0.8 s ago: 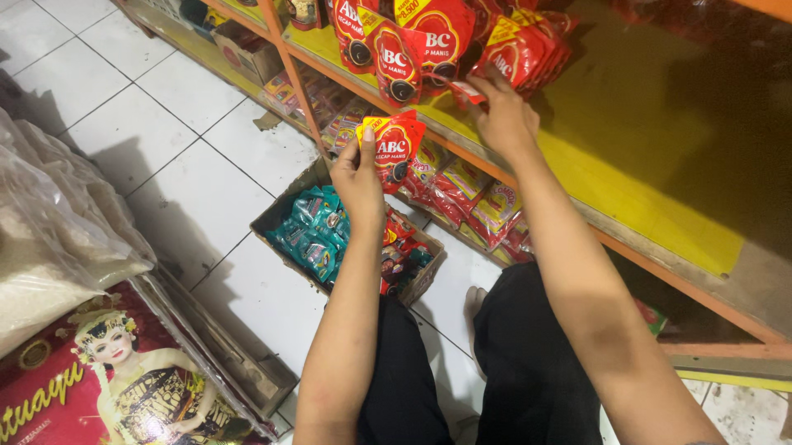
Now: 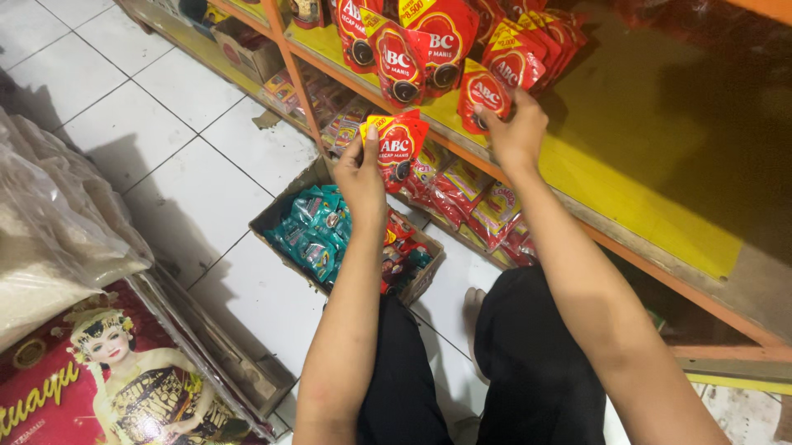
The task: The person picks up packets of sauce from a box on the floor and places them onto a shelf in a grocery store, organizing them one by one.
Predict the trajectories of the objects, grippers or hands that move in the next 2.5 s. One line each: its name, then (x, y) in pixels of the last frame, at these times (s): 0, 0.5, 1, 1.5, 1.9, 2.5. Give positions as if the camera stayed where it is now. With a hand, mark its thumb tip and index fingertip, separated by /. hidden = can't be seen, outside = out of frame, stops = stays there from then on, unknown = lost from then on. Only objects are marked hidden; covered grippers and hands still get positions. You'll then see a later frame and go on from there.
bunch of small red ABC sauce packets: (395, 148) (392, 148) (395, 149) (380, 149) (368, 157) (370, 163)
small red ABC sauce packet: (484, 98) (482, 92) (473, 84) (461, 90) stops
large red ABC sauce pouch: (398, 64) (398, 64) (398, 64) (398, 64) (397, 48) (391, 45)
left hand: (370, 132)/(378, 128) (368, 132)/(377, 126) (372, 131)/(380, 129) (355, 134)/(366, 132) (345, 143)/(355, 148) (349, 147)/(355, 148)
right hand: (476, 108)/(504, 99) (469, 108)/(520, 78) (466, 106)/(508, 76) (445, 91)/(461, 61) (411, 101)/(383, 66) (420, 118)/(381, 84)

